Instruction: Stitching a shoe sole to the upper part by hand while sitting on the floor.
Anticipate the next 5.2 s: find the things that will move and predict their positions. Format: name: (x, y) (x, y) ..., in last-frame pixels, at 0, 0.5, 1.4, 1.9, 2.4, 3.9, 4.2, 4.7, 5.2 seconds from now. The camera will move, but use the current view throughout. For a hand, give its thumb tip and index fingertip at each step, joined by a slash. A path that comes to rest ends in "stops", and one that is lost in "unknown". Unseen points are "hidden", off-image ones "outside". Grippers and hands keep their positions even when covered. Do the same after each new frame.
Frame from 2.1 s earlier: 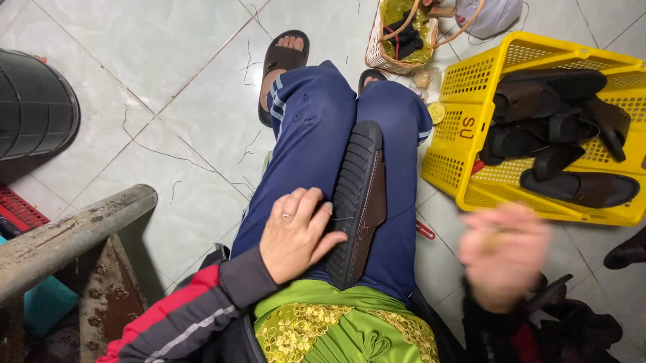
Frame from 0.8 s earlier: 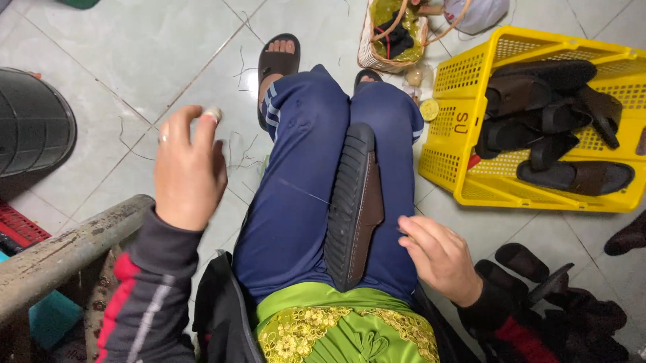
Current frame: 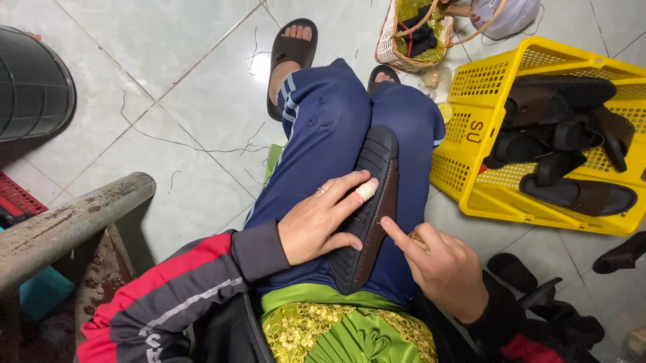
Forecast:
brown slide sandal with black ribbed sole: (365, 210) (364, 207) (373, 211) (368, 212) (368, 209) (376, 211) (379, 210) (370, 206) (364, 212)
wooden-handled stitching awl: (417, 238) hidden hidden (390, 230) (394, 232) (407, 237) (398, 235) (518, 250) (418, 250)
dark stitching thread: (200, 149) (200, 149) (200, 149) (200, 149) (344, 216) (308, 232) (305, 228) (357, 222) (376, 220)
left hand: (361, 247)/(373, 183) (359, 246)/(369, 184) (372, 246)/(376, 186) (364, 245)/(365, 185) (357, 220)/(357, 201) (383, 244)/(386, 241) (377, 244)/(380, 241) (350, 235)/(338, 205) (369, 176)/(391, 190)
right hand: (408, 248)/(387, 219) (377, 237)/(379, 220) (389, 241)/(387, 219) (383, 237)/(384, 219) (378, 237)/(390, 214) (406, 242)/(408, 231) (404, 244)/(403, 234) (537, 234)/(523, 219) (396, 256)/(387, 246)

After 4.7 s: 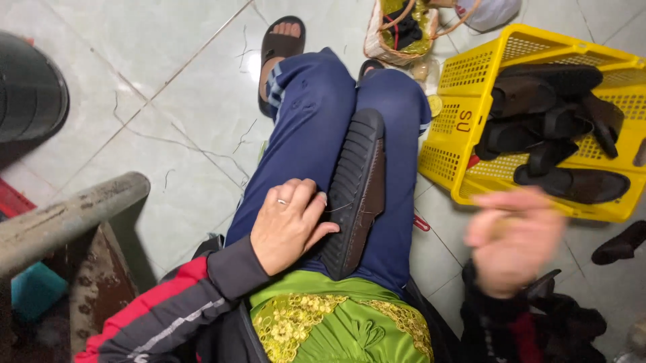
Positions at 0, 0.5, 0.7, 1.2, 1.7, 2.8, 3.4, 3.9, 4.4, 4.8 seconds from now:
wooden-handled stitching awl: (500, 228) (406, 237) (399, 229) (405, 207) (409, 209) (391, 208) (380, 209) (370, 209) (395, 222) (416, 232)
dark stitching thread: (340, 208) (357, 204) (364, 180) (316, 182) (188, 135) (274, 188) (186, 145) (346, 218) (347, 201) (388, 220)
left hand: (337, 224)/(324, 194) (348, 161)/(371, 174) (358, 96)/(382, 115) (275, 172)/(300, 141) (348, 218)/(357, 160) (348, 234)/(333, 227) (356, 232)/(361, 170) (328, 227)/(348, 217) (335, 210)/(343, 191) (348, 230)/(354, 202)
right hand: (517, 211)/(503, 198) (385, 244)/(376, 234) (378, 232)/(370, 225) (392, 218)/(376, 196) (398, 218)/(376, 196) (383, 213)/(387, 193) (377, 220)/(373, 199) (369, 217)/(371, 200) (407, 228)/(384, 204) (403, 235)/(408, 220)

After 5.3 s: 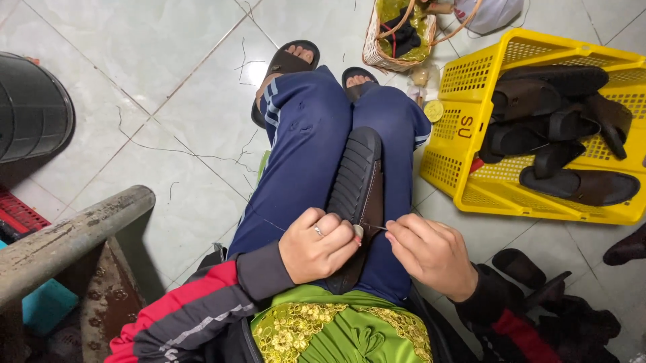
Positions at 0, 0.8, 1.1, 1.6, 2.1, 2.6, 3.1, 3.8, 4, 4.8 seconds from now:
brown slide sandal with black ribbed sole: (356, 208) (357, 206) (350, 216) (350, 216) (349, 201) (346, 213) (344, 202) (343, 200) (343, 210) (354, 201)
wooden-handled stitching awl: (387, 229) (412, 255) (411, 249) (383, 224) (404, 211) hidden hidden (380, 209) (387, 220) (426, 231)
dark stitching thread: (369, 228) (367, 224) (367, 205) (322, 199) (181, 156) (181, 156) (181, 156) (331, 224) (341, 215) (389, 211)
left hand: (357, 231)/(360, 229) (342, 230)/(354, 233) (362, 145)/(381, 158) (303, 193)/(320, 152) (353, 234)/(354, 164) (350, 241)/(354, 182) (353, 234)/(353, 178) (337, 243)/(318, 240) (334, 217)/(345, 215) (341, 233)/(349, 220)
right hand: (390, 236)/(389, 226) (392, 251)/(386, 239) (385, 248)/(377, 235) (386, 239)/(381, 212) (393, 218)/(374, 196) (373, 224)/(372, 203) (382, 226)/(370, 200) (381, 220)/(381, 203) (377, 225)/(384, 205) (411, 230)/(403, 212)

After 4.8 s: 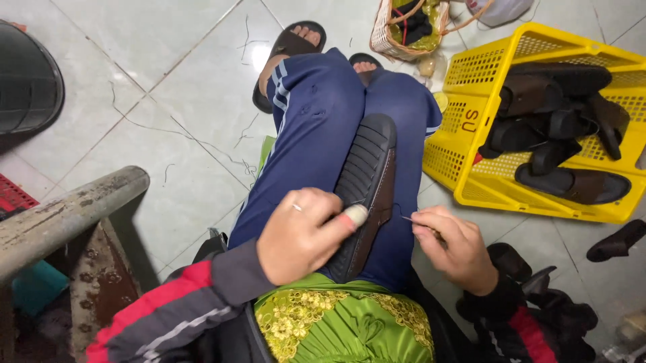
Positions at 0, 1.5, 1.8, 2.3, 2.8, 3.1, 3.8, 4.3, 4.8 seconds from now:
brown slide sandal with black ribbed sole: (362, 198) (359, 213) (358, 209) (361, 213) (361, 213) (359, 210) (355, 207) (354, 203) (361, 214)
wooden-handled stitching awl: (430, 230) (545, 241) (410, 248) (410, 238) (414, 213) (413, 212) (388, 209) (386, 211) (409, 222)
dark stitching thread: (392, 209) (369, 226) (360, 228) (369, 201) (342, 194) (185, 129) (185, 129) (277, 210) (360, 209)
left hand: (349, 230)/(356, 217) (362, 239)/(349, 202) (344, 229)/(349, 232) (362, 131)/(377, 155) (328, 198)/(344, 167) (362, 222)/(367, 168) (367, 226)/(365, 170) (355, 228)/(357, 236) (354, 215)/(352, 202)
right hand: (415, 229)/(408, 210) (566, 243)/(562, 223) (388, 247)/(387, 226) (387, 242)/(383, 232) (400, 218)/(383, 195) (400, 217)/(380, 198) (382, 218)/(389, 201) (379, 217)/(388, 206) (428, 230)/(406, 207)

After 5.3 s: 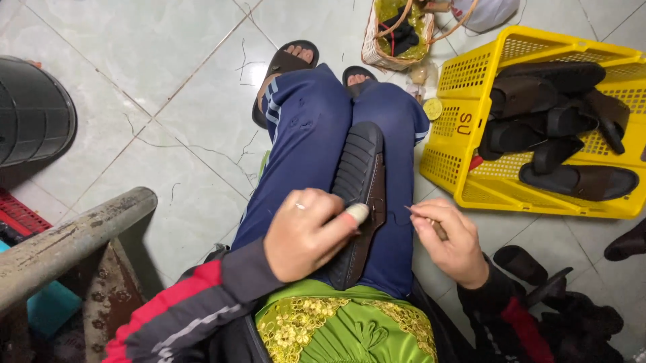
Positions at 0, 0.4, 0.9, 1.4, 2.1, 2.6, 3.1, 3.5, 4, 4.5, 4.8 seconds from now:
wooden-handled stitching awl: (431, 223) (397, 211) (397, 222) (396, 217) (409, 220) (410, 210) (419, 221) (396, 207) (393, 211) (389, 224) (549, 204)
dark stitching thread: (391, 215) (376, 209) (375, 218) (379, 213) (374, 210) (355, 199) (298, 198) (376, 207) (376, 206) (376, 220) (372, 206)
left hand: (360, 228)/(353, 220) (379, 215)/(370, 219) (377, 225)/(370, 222) (379, 218)/(369, 220) (384, 240)/(369, 225) (363, 235)/(358, 227) (381, 222)/(373, 218) (383, 217)/(372, 216) (380, 216)/(372, 218) (379, 227)/(370, 229) (370, 229)/(354, 191)
right hand: (411, 221)/(407, 208) (400, 212)/(394, 206) (400, 220)/(389, 220) (400, 217)/(390, 214) (395, 220)/(391, 211) (391, 217)/(389, 214) (401, 221)/(401, 205) (402, 209)/(394, 199) (400, 213)/(389, 207) (396, 227)/(386, 226) (575, 204)/(573, 170)

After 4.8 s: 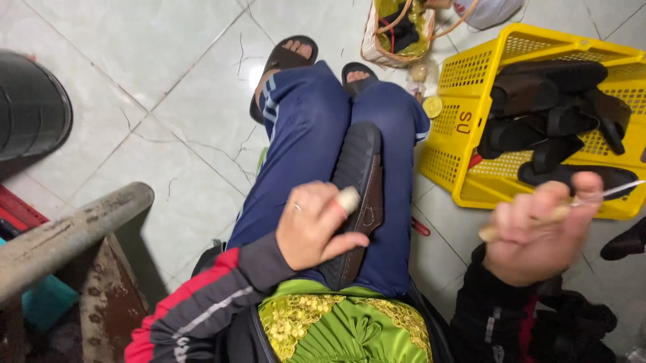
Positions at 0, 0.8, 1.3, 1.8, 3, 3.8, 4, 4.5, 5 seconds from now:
brown slide sandal with black ribbed sole: (356, 204) (349, 217) (349, 217) (355, 211) (358, 208) (353, 219) (353, 217) (355, 216) (354, 208)
wooden-handled stitching awl: (545, 216) (406, 239) (410, 223) (410, 207) (392, 208) (414, 220) (420, 223) (400, 211) (391, 207)
dark stitching thread: (369, 216) (362, 203) (299, 166) (202, 154) (266, 195) (355, 213) (388, 206) (376, 207) (368, 202)
left hand: (368, 237)/(352, 200) (353, 128)/(372, 150) (239, 107)/(254, 125) (361, 223)/(352, 174) (346, 214)/(352, 218) (327, 228)/(342, 201) (365, 231)/(373, 217) (370, 216)/(361, 222) (361, 210)/(355, 213)
right hand: (571, 216)/(569, 183) (387, 247)/(377, 240) (392, 228)/(390, 207) (397, 212)/(375, 190) (379, 214)/(386, 193) (400, 242)/(381, 221) (409, 224)/(407, 212) (405, 211)/(400, 206) (396, 208)/(387, 206)

